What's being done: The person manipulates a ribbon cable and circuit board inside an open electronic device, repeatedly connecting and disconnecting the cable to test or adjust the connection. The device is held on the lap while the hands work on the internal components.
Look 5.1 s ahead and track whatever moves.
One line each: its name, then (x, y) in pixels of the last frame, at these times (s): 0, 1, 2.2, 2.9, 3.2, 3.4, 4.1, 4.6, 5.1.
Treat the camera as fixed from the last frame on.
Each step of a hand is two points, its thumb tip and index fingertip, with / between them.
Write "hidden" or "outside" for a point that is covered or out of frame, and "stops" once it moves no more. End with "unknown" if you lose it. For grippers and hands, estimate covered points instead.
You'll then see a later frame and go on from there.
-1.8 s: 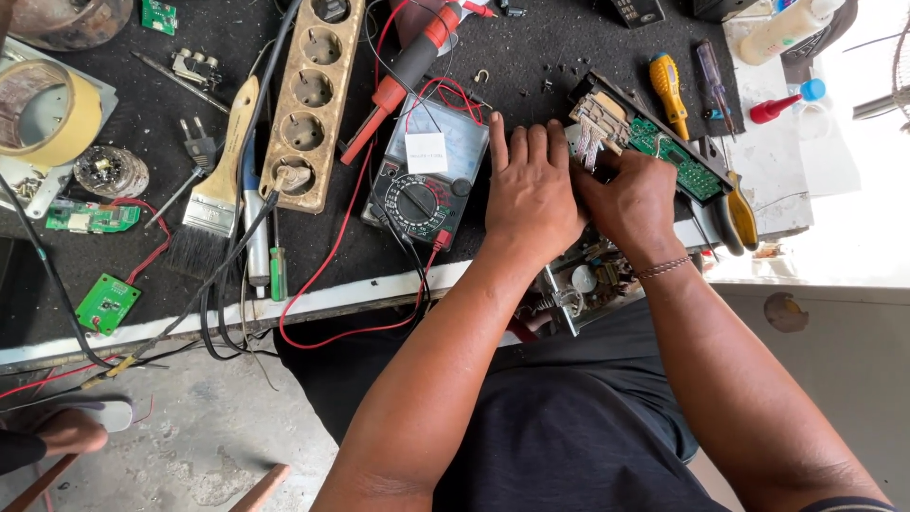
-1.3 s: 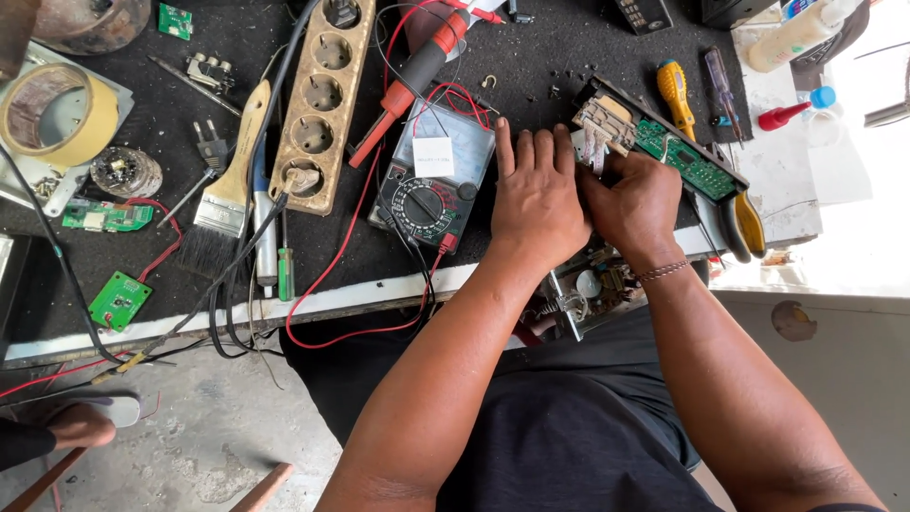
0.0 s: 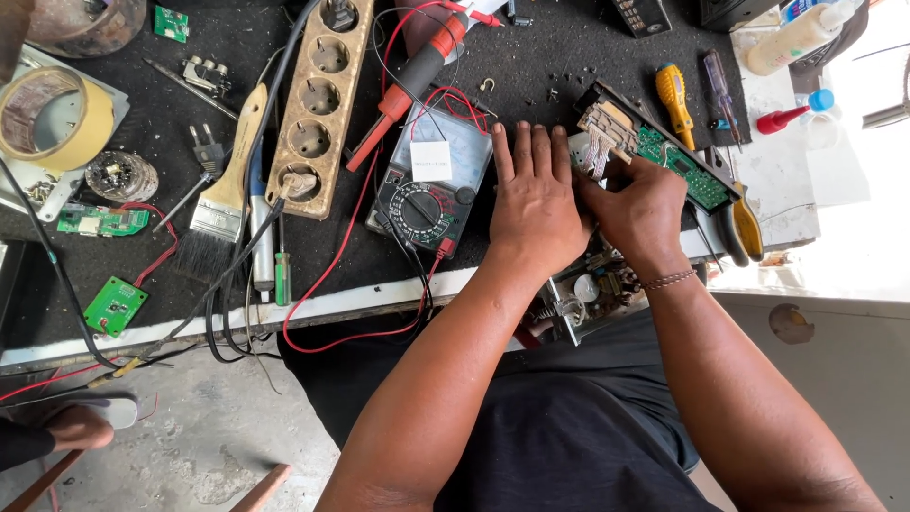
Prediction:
left hand: (585, 209)/(556, 132) (583, 204)/(555, 133) (593, 218)/(560, 129) (593, 216)/(559, 131) (594, 220)/(561, 131) (595, 218)/(561, 130) (613, 217)/(570, 123) (598, 196)/(575, 181) (604, 192)/(577, 170)
right hand: (585, 181)/(605, 183) (579, 183)/(605, 183) (572, 173)/(619, 197) (573, 176)/(615, 200) (575, 172)/(620, 196) (574, 173)/(619, 196) (648, 205)/(646, 201) (738, 228)/(741, 224) (709, 248)/(706, 251)

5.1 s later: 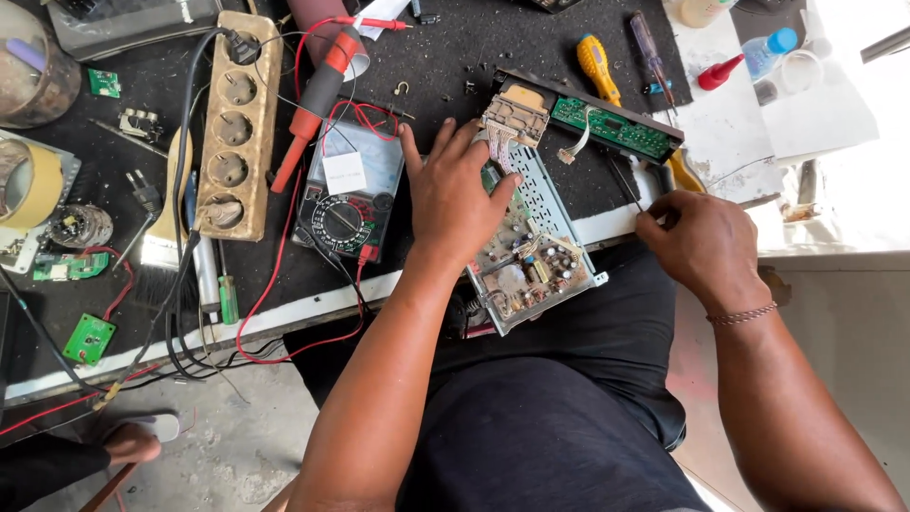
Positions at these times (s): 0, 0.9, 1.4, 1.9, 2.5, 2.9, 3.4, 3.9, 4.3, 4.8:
clear purple-handled screwdriver: (651, 60) (653, 56) (729, 34) (652, 113) (573, 196) (614, 210) (631, 217) (627, 207) (588, 197) hidden
left hand: (518, 179)/(490, 160) (510, 168)/(486, 145) (516, 169)/(491, 184) (508, 170)/(486, 174) (507, 169)/(487, 170) (516, 166)/(507, 159) (506, 157)/(509, 155) (521, 160)/(511, 149) (524, 158)/(511, 159) (522, 156)/(510, 164)
right hand: (649, 220)/(650, 223) (673, 106)/(690, 107) (826, 27)/(818, 49) (608, 144)/(607, 155) (571, 204)/(569, 190) (573, 244)/(578, 211) (571, 240)/(577, 206) (594, 215)/(602, 214) (585, 207)/(579, 193) (557, 186)/(544, 174)

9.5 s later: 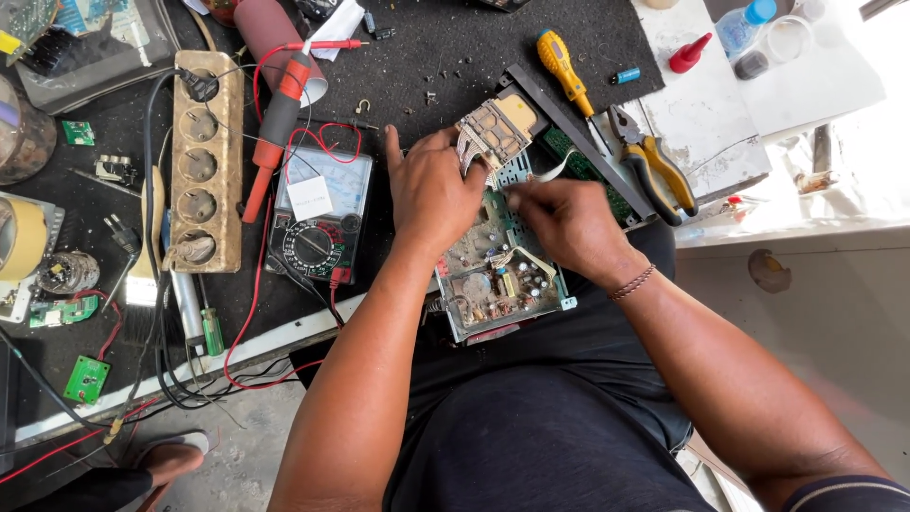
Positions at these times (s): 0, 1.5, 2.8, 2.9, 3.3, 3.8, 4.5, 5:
right hand: (515, 201)/(506, 189) (521, 190)/(517, 204) (514, 195)/(510, 198) (520, 194)/(517, 196) (516, 191)/(509, 191) stops

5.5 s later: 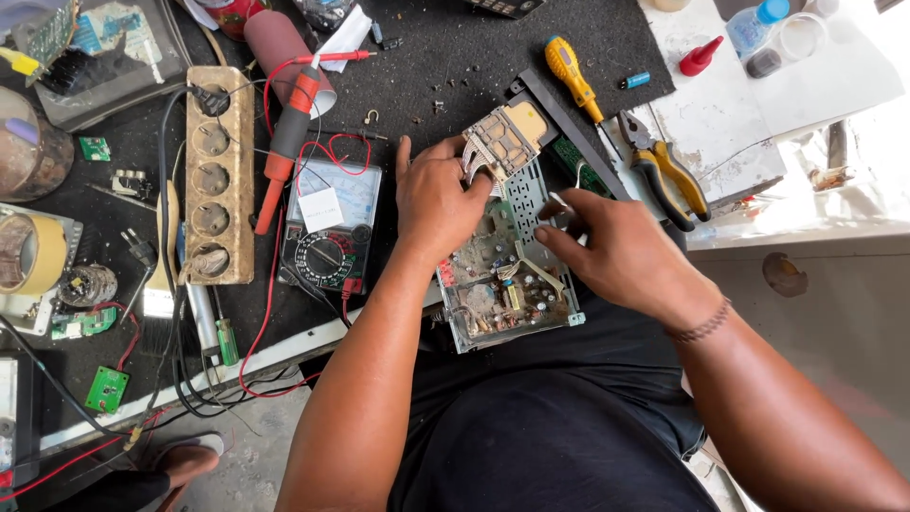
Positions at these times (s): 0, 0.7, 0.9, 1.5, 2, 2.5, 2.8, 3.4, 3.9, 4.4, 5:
open metal electronic device with circuit boards: (508, 229) (493, 238) (485, 237) (482, 241) (503, 225) (508, 224) (511, 223) stops
clear purple-handled screwdriver: (563, 208) (612, 254) (605, 257) (623, 220) (583, 198) (541, 184) hidden hidden hidden hidden hidden
left hand: (489, 176)/(478, 181) (483, 178)/(491, 181) (480, 178)/(487, 177) (463, 185)/(482, 187) (474, 167)/(484, 146) (481, 164)/(493, 146) (482, 162)/(494, 156) (488, 159)/(494, 177) (490, 161)/(496, 181) (495, 161)/(499, 176) (506, 162)/(500, 151)
right hand: (545, 230)/(544, 223) (554, 289)/(555, 247) (547, 297)/(548, 250) (619, 239)/(604, 238) (574, 201)/(579, 190) (538, 182)/(539, 175) (540, 173)/(558, 187) (542, 181)/(539, 180) (541, 183)/(535, 174) stops

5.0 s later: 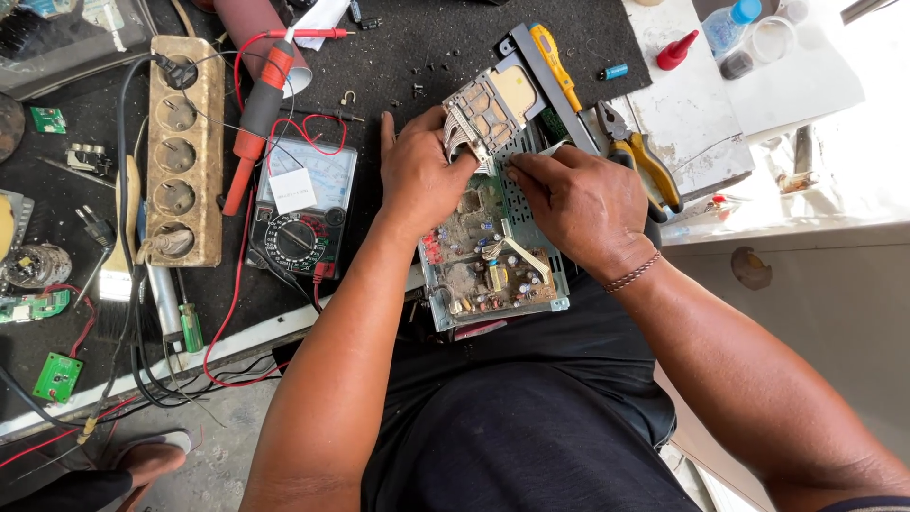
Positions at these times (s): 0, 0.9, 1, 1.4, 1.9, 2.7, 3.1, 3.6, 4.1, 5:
left hand: (483, 146)/(477, 136) (493, 163)/(475, 148) (495, 163)/(475, 151) (495, 159)/(465, 122) (494, 157)/(472, 137) stops

